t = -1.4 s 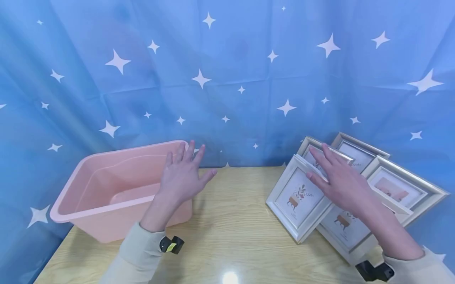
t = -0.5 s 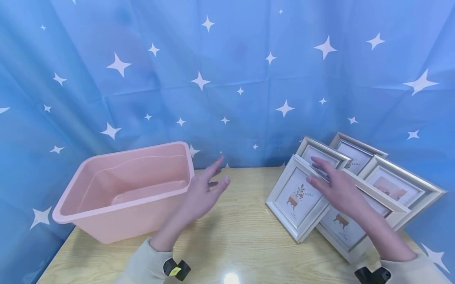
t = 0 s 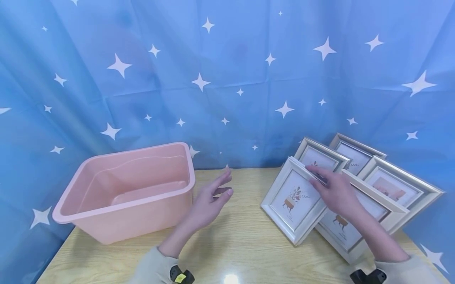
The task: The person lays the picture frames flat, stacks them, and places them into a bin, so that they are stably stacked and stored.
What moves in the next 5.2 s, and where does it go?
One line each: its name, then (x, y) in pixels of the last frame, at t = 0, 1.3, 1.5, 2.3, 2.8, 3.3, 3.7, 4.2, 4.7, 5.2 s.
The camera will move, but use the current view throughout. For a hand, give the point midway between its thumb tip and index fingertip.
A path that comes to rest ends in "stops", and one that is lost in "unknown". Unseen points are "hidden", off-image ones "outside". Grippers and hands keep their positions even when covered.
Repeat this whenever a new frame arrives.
white picture frame with deer print: (294, 200) (261, 232) (261, 234) (262, 240) (254, 242) (251, 248) (253, 243) stops
left hand: (238, 181) (257, 198) (256, 203) (249, 216) (240, 219) (240, 221) (242, 216) (242, 219) (240, 218) (239, 216)
right hand: (314, 173) (297, 205) (297, 208) (299, 214) (293, 230) (291, 248) (292, 243) (290, 246) (288, 243) (297, 234)

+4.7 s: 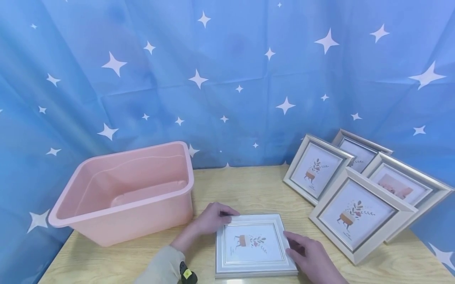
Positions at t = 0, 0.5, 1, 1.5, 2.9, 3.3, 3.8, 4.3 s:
cream picture frame with deer print: (355, 215) (355, 215) (355, 215) (355, 215) (341, 216) (305, 232) (274, 233) (270, 232)
left hand: (241, 218) (240, 217) (240, 217) (239, 217) (251, 201) (263, 197) (271, 203) (265, 207)
right hand: (290, 244) (300, 235) (385, 201) (380, 182) (376, 191) (342, 204) (308, 203) (304, 204)

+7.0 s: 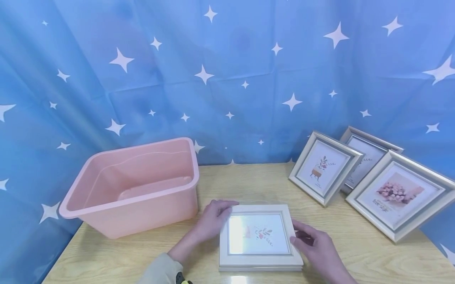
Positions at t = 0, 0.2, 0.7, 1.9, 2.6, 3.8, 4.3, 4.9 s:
silver picture frame with deer print: (321, 168) (321, 168) (321, 168) (321, 168) (321, 167) (317, 167) (313, 166) (293, 182)
left hand: (240, 206) (240, 207) (240, 209) (240, 209) (240, 210) (241, 210) (244, 204) (261, 177)
right hand: (296, 231) (297, 232) (296, 232) (350, 139) (341, 144) (342, 144) (345, 145) (327, 158)

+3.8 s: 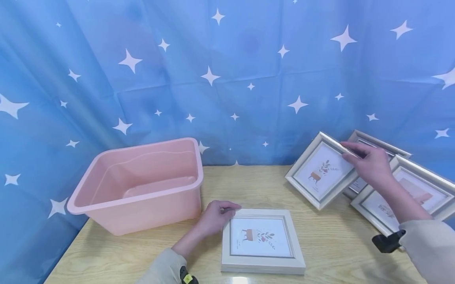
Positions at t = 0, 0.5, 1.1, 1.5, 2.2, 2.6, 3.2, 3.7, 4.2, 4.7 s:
silver picture frame with deer print: (322, 170) (318, 169) (297, 184) (283, 209) (277, 214) (276, 208) (263, 214) (260, 227) stops
left hand: (244, 211) (248, 206) (265, 178) (275, 173) (271, 181) (260, 183) (243, 189) (246, 199) (245, 203) (245, 202)
right hand: (348, 148) (350, 149) (332, 161) (315, 178) (309, 183) (308, 181) (302, 204) (303, 231) (303, 234) (312, 226)

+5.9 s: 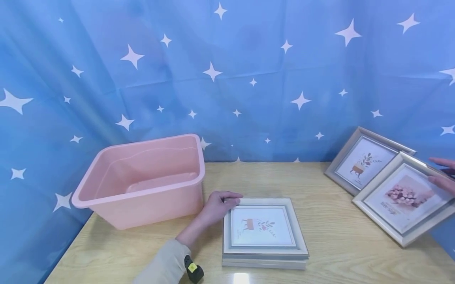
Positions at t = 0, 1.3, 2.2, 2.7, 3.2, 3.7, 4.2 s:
silver picture frame with pink flowers: (405, 197) (392, 203) (303, 204) (285, 205) (285, 199) (284, 202) (286, 198)
left hand: (246, 198) (247, 189) (279, 166) (283, 166) (280, 170) (274, 177) (266, 182)
right hand: (435, 160) (439, 173) (339, 172) (315, 170) (317, 167) (317, 171) (319, 172)

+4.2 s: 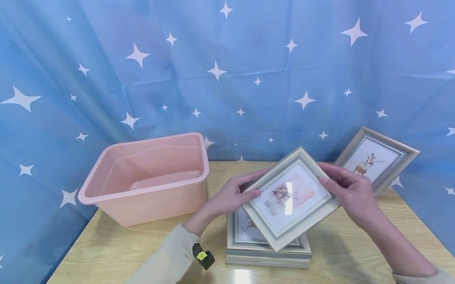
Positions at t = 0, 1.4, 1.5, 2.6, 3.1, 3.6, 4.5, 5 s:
silver picture frame with pink flowers: (290, 197) (268, 218) stops
gray metallic picture frame with deer print: (369, 164) (369, 164) (369, 164) (369, 164) (368, 163) (366, 163) (336, 148) (309, 160)
left hand: (271, 181) (254, 190) (254, 191) (253, 191) (252, 191) (253, 192) (268, 157) (280, 147)
right hand: (323, 172) (309, 220) (309, 220) (398, 143) (402, 137) (402, 139) (380, 127) (345, 134)

